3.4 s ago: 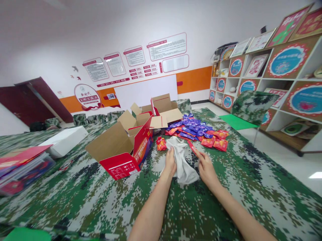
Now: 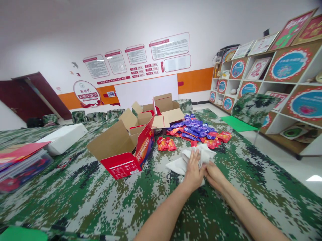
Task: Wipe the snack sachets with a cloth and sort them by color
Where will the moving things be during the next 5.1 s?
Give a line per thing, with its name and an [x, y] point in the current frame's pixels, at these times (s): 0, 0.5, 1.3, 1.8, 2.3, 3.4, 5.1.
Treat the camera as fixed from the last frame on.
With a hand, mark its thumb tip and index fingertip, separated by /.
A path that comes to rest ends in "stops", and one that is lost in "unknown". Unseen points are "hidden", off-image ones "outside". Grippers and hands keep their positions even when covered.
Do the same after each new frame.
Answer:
white cloth: [190, 162] [185, 171] [190, 168] [188, 169] [187, 170] [189, 170] [191, 172]
red snack sachet: [209, 156] [193, 160] [194, 140] [189, 141] hidden [172, 143] [172, 143]
red snack sachet: [225, 137] [225, 137] [225, 137] [225, 137] [225, 137] [235, 141] [193, 152]
left hand: [205, 166]/[202, 152] [181, 150]/[191, 153] [190, 157]/[187, 151] [181, 160]/[182, 155] [182, 161]/[180, 156] [184, 158]/[183, 152] [189, 153]/[196, 152]
right hand: [200, 164]/[199, 154] [197, 161]/[194, 157] [194, 142]/[194, 142] [189, 142]/[189, 142] unknown

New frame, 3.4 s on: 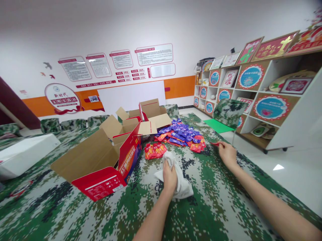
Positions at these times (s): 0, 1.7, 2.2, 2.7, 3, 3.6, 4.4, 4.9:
red snack sachet: [217, 144] [180, 159] [165, 148] [168, 149] stops
red snack sachet: [197, 147] [197, 147] [197, 147] [193, 145] [195, 147] [200, 148] [190, 163] [191, 166]
left hand: [172, 165]/[170, 159] [176, 160]/[184, 158] [175, 161]/[180, 159] [174, 161]/[181, 160] [174, 161]/[181, 160] [173, 161]/[181, 160] [174, 160]/[183, 159] [190, 169]/[185, 158]
right hand: [220, 146]/[217, 144] [181, 155]/[179, 152] [165, 142]/[165, 141] [187, 146]/[187, 141] [191, 150]/[194, 146] [198, 154]/[202, 148] [192, 169]/[193, 161] [185, 171]/[183, 161]

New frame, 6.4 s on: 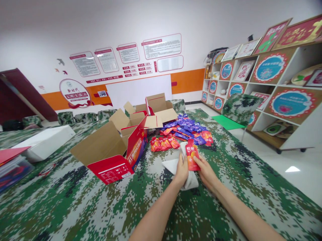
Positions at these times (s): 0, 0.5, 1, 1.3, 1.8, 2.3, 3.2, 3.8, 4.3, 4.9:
white cloth: [184, 169] [186, 174] [190, 165] [185, 158] [192, 170] [191, 168] [204, 165] [218, 166] [220, 165] [204, 163]
red snack sachet: [192, 157] [193, 156] [178, 155] [181, 155] [185, 155] [173, 153] [151, 154] stops
red snack sachet: [207, 138] [207, 138] [207, 138] [207, 138] [207, 138] [207, 138] [207, 138] [212, 140] [206, 147] [192, 155]
left hand: [187, 156]/[186, 152] [195, 160]/[191, 157] [177, 154]/[174, 149] [180, 154]/[186, 151] [180, 155]/[178, 149] [168, 152]/[167, 148] [161, 146]/[158, 141] [215, 151]/[217, 147] [201, 145]/[204, 146] [194, 146]/[194, 146]
right hand: [194, 157]/[192, 153] [195, 157]/[193, 153] [196, 160]/[196, 152] [185, 163]/[181, 153] [193, 151]/[192, 144] [195, 156]/[191, 150] [215, 151]/[213, 147] [233, 149]/[232, 145] [233, 147]/[231, 142] [198, 163]/[196, 150]

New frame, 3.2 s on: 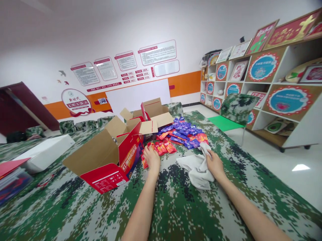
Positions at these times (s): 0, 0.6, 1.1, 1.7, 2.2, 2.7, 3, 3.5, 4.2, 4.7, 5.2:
white cloth: [198, 169] [212, 169] [212, 168] [195, 167] [204, 175] [192, 163] [196, 169] [195, 171] [198, 174] [206, 167] [209, 169]
red snack sachet: [203, 139] [206, 142] [198, 150] [184, 159] [199, 154] [194, 159] [191, 163] [174, 155] [158, 149] stops
left hand: [155, 151]/[152, 146] [209, 153]/[211, 150] [193, 149]/[195, 149] [185, 150]/[185, 150] [195, 154]/[196, 158] [187, 149]/[191, 149] [190, 153]/[196, 151] [184, 150]/[186, 149] [160, 150]/[158, 150] [183, 152]/[182, 151] [193, 156]/[188, 151]
right hand: [208, 154]/[206, 149] [225, 151]/[224, 147] [223, 149]/[223, 144] [189, 167]/[188, 154] [199, 155]/[200, 150] [191, 163]/[188, 152] [193, 158]/[192, 148] [188, 165]/[185, 155] [188, 167]/[183, 163] [210, 151]/[205, 149] [213, 150]/[207, 148]

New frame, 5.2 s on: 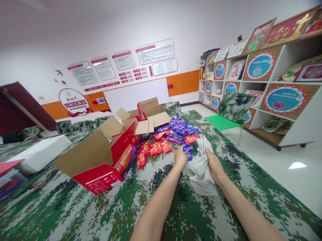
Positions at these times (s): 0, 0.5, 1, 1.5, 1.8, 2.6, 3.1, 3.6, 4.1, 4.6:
white cloth: [202, 169] [198, 174] [195, 173] [196, 171] [195, 173] [191, 174] [195, 171] [199, 169] stops
purple snack sachet: [188, 152] [186, 156] [185, 160] [186, 155] [184, 152] [155, 143] [154, 144] [157, 145] stops
left hand: [188, 155]/[183, 151] [190, 158]/[188, 156] [191, 162]/[191, 156] [194, 162]/[187, 155] [189, 157]/[186, 150] [157, 146]/[152, 145] [161, 145]/[159, 141] [191, 148]/[191, 141] [189, 145]/[190, 145] [188, 145]/[190, 144]
right hand: [206, 149]/[201, 148] [191, 158]/[189, 153] [189, 160]/[186, 152] [196, 154]/[188, 153] [192, 155]/[187, 152] [188, 160]/[182, 160] [193, 154]/[189, 154] [203, 150]/[199, 148] stops

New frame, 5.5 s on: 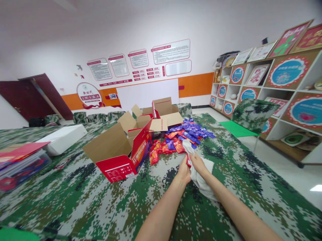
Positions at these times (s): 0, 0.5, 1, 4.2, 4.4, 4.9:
white cloth: [200, 171] [201, 168] [200, 170] hidden [208, 175] [205, 175]
red snack sachet: [188, 161] [188, 164] [184, 153] [160, 156] stops
left hand: [191, 155]/[196, 155] [188, 154]/[191, 152] [180, 152]/[186, 154] [200, 156]/[203, 153] [198, 156]/[198, 152] [202, 154]/[192, 146]
right hand: [190, 152]/[189, 148] [190, 159]/[189, 150] [191, 176]/[184, 165] unknown

